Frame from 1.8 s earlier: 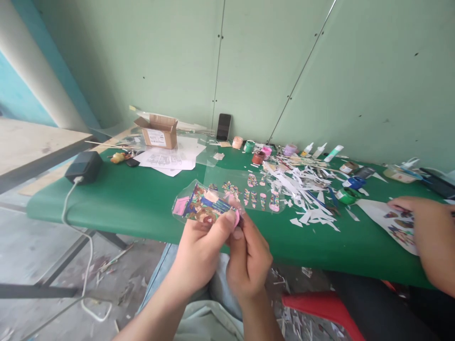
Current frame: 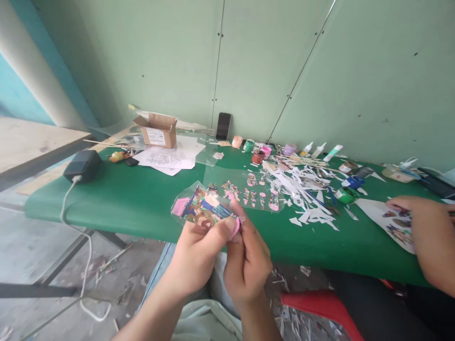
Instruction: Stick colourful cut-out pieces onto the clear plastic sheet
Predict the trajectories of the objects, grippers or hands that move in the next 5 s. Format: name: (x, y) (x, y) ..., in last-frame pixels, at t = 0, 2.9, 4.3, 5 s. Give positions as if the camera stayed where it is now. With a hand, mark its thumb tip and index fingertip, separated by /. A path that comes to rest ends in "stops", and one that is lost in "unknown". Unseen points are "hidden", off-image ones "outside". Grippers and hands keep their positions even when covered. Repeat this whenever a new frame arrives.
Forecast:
clear plastic sheet with colourful cut-outs and pink ends: (203, 208) (203, 186) (206, 184) (206, 183)
left hand: (234, 218)/(226, 239) (218, 189)/(214, 197) (220, 187)/(212, 201) (216, 186)/(211, 199)
right hand: (234, 234)/(235, 199) (228, 182)/(228, 179) (223, 190)/(220, 196) (221, 192)/(216, 194)

